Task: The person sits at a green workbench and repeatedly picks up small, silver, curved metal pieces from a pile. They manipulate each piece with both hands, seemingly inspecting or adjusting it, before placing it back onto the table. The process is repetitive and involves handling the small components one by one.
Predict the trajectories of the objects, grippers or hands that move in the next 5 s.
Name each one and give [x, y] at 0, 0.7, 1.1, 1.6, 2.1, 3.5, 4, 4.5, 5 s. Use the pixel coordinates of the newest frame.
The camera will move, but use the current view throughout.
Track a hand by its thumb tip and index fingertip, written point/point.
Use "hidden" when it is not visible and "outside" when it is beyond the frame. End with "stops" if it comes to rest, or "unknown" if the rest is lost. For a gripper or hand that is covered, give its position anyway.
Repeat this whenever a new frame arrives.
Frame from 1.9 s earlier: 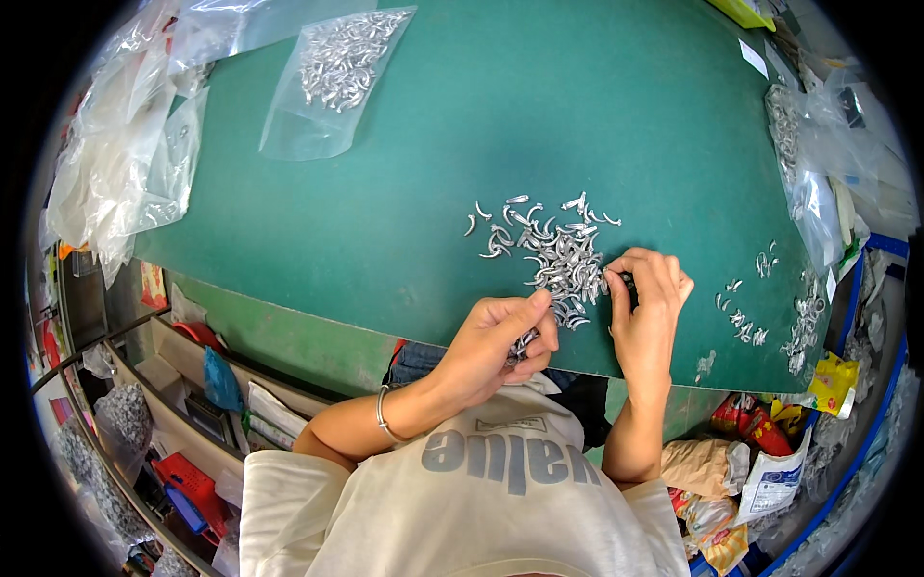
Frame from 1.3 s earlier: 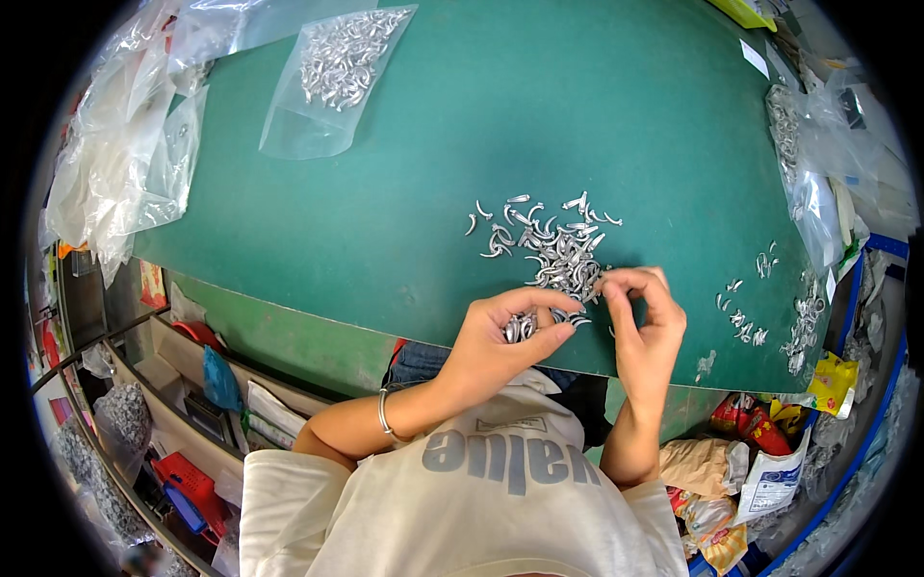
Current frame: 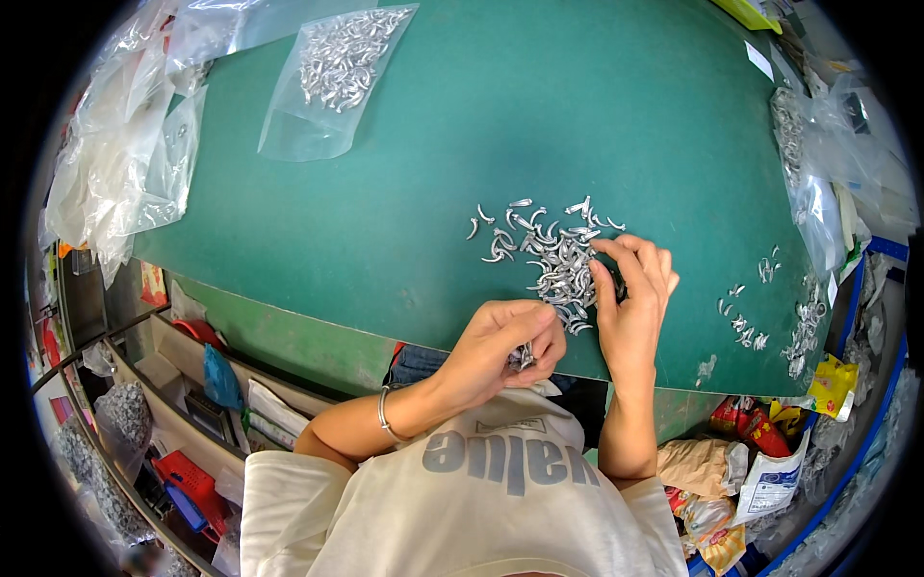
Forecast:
handful of silver curved metal pieces: [521, 355] [519, 328] [514, 320] [508, 314] [513, 312] [505, 320] [514, 353] [505, 312] [502, 312]
silver curved metal piece: hidden hidden [594, 291] [569, 301] [571, 312] hidden hidden hidden hidden
left hand: [544, 306]/[531, 350] [559, 317]/[573, 336] [565, 318]/[567, 299] [560, 310]/[569, 295] [559, 315]/[561, 313] [555, 316]/[562, 300] [542, 312]/[541, 341] [543, 290]/[563, 308] [547, 298]/[559, 302]
right hand: [598, 263]/[600, 248] [592, 273]/[597, 266] [601, 290]/[609, 284] [577, 309]/[582, 294] [575, 320]/[577, 304] [570, 318]/[578, 305] [595, 282]/[599, 268] [587, 266]/[592, 253] [590, 283]/[592, 279]

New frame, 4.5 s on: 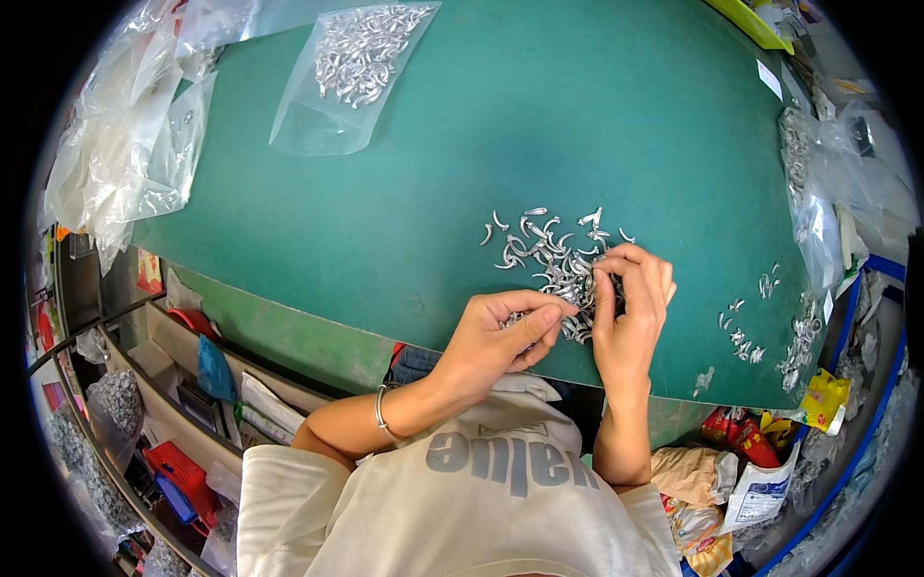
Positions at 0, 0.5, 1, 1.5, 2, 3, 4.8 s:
handful of silver curved metal pieces: [514, 319] [511, 319] [512, 317] [526, 351] [499, 315] [493, 314] [524, 365]
silver curved metal piece: hidden [592, 289] [571, 323] hidden hidden hidden hidden
left hand: [554, 299]/[571, 318] [557, 307]/[567, 311] [558, 313]/[565, 316] [548, 308]/[544, 344] [540, 298]/[550, 322] [534, 292]/[548, 317] [553, 334]/[551, 361]
right hand: [595, 276]/[600, 264] [597, 294]/[600, 290] [574, 331]/[582, 317] [574, 281]/[581, 269] [576, 277]/[581, 267] [591, 285]/[597, 281] [610, 260]/[618, 249]

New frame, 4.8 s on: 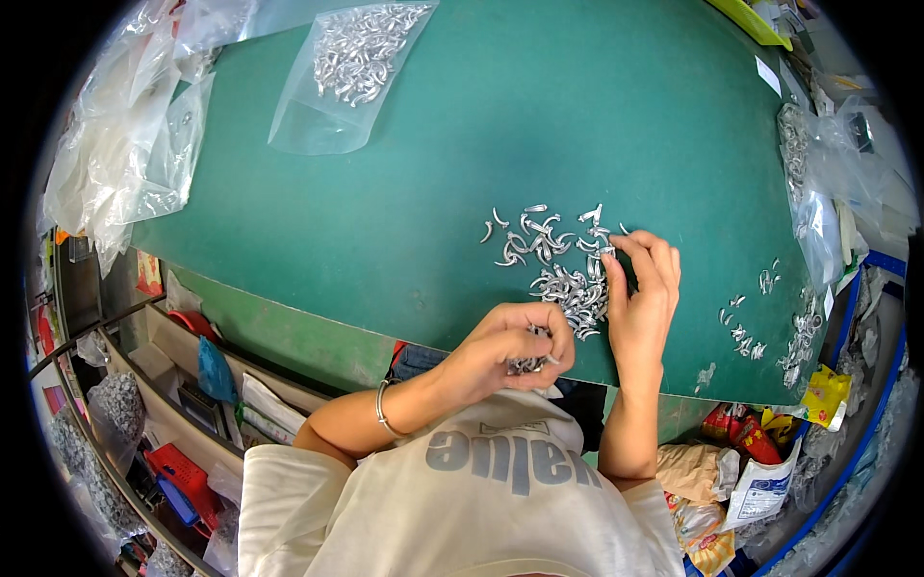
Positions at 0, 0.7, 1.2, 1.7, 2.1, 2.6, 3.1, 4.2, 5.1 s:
handful of silver curved metal pieces: [525, 362] [517, 325] [510, 329] [508, 339] [526, 359] [524, 351] [519, 354] [524, 341] [524, 382]
silver curved metal piece: hidden hidden hidden hidden [603, 290] [589, 343] [580, 356] [580, 343] hidden
left hand: [555, 331]/[552, 358] [560, 315]/[574, 336] [555, 317]/[569, 338] [552, 332]/[568, 337] [564, 362]/[576, 359] [572, 360]/[579, 336] [569, 363]/[575, 354] [569, 347]/[579, 331] [542, 363]/[537, 383]
right hand: [610, 256]/[618, 245] [607, 245]/[609, 234] [597, 249]/[596, 237] [611, 336]/[630, 295] [607, 299]/[614, 285] [595, 347]/[595, 335] [583, 361]/[587, 349] [591, 354]/[597, 347] [605, 299]/[612, 289]

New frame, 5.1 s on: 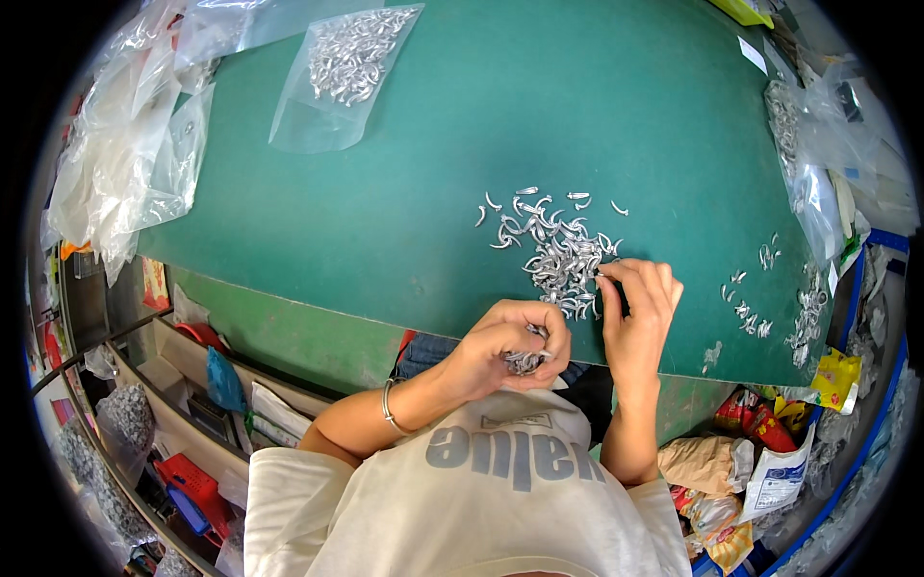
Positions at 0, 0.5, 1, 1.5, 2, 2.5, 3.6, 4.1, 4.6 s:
handful of silver curved metal pieces: [524, 359] [523, 315] [528, 313] [526, 315] [527, 339] [522, 318] [520, 321] [527, 314] [526, 325]
silver curved metal piece: [598, 274] [585, 307] [583, 317] [577, 328] hidden hidden hidden hidden hidden
silver curved metal piece: hidden hidden hidden hidden [609, 289] [583, 326] hidden hidden hidden
left hand: [541, 339]/[537, 360] [572, 311]/[575, 305] [566, 312]/[576, 313] [561, 317]/[565, 327] [563, 317]/[569, 334] [569, 323]/[572, 323] [575, 331]/[575, 315] [560, 313]/[569, 320] [561, 295]/[574, 308]
right hand: [603, 279]/[609, 268] [590, 313]/[597, 300] [582, 333]/[593, 320] [594, 327]/[599, 320] [607, 297]/[610, 289] [582, 333]/[587, 322] [578, 324]/[591, 315] [587, 330]/[595, 314] [615, 291]/[622, 285]

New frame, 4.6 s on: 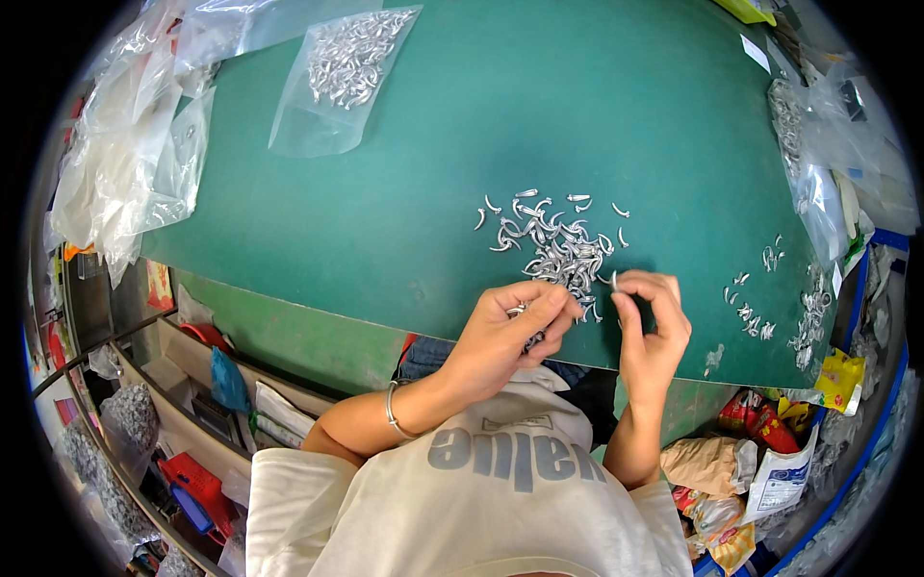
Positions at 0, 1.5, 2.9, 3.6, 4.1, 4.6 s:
handful of silver curved metal pieces: [525, 329] [530, 313] [537, 344] [314, 161] hidden hidden
left hand: [561, 299]/[575, 312] [579, 311]/[583, 301] [572, 303]/[577, 337] [296, 141]/[305, 122] [294, 73]/[312, 48] [518, 284]/[548, 214]
right hand: [616, 295]/[623, 289] [591, 319]/[600, 303] [585, 331]/[592, 318] [567, 332]/[564, 316] [594, 321]/[591, 309] [553, 320]/[612, 241]

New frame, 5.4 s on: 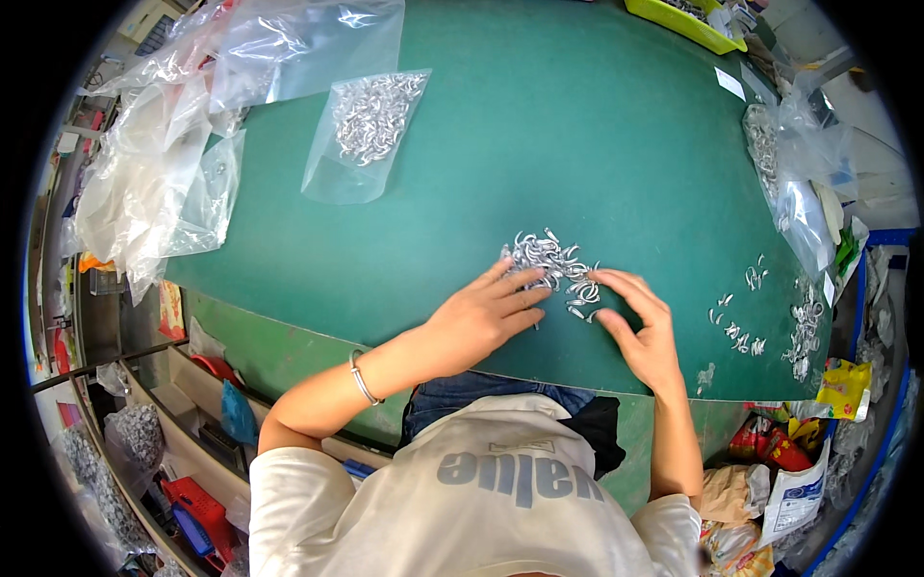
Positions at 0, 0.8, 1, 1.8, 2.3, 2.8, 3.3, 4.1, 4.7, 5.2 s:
silver curved metal piece: hidden [596, 294] [585, 322] [579, 353] [562, 344] [546, 335] hidden hidden hidden hidden
silver curved metal piece: hidden hidden hidden hidden [598, 308] [581, 345] [549, 335] hidden hidden hidden
silver curved metal piece: hidden hidden hidden hidden hidden [610, 314] [611, 315] [573, 350] hidden hidden
silver curved metal piece: hidden hidden hidden hidden hidden [596, 314] [596, 314] [596, 314] [587, 342] [587, 354]
left hand: [509, 326]/[539, 311] [533, 320]/[544, 298] [555, 337]/[566, 304] [563, 347]/[568, 350] [547, 334]/[554, 336] [570, 348]/[574, 337] [555, 336]/[567, 336] [565, 341]/[566, 357] [576, 346]/[585, 334] [577, 353]/[581, 351]
right hand: [598, 321]/[596, 278] [603, 299]/[610, 290] [588, 330]/[595, 320] [580, 357]/[588, 347] [597, 319]/[607, 306] [582, 353]/[588, 336] [617, 323]/[622, 311] [594, 341]/[607, 333] [594, 347]/[598, 344] [590, 357]/[599, 351]

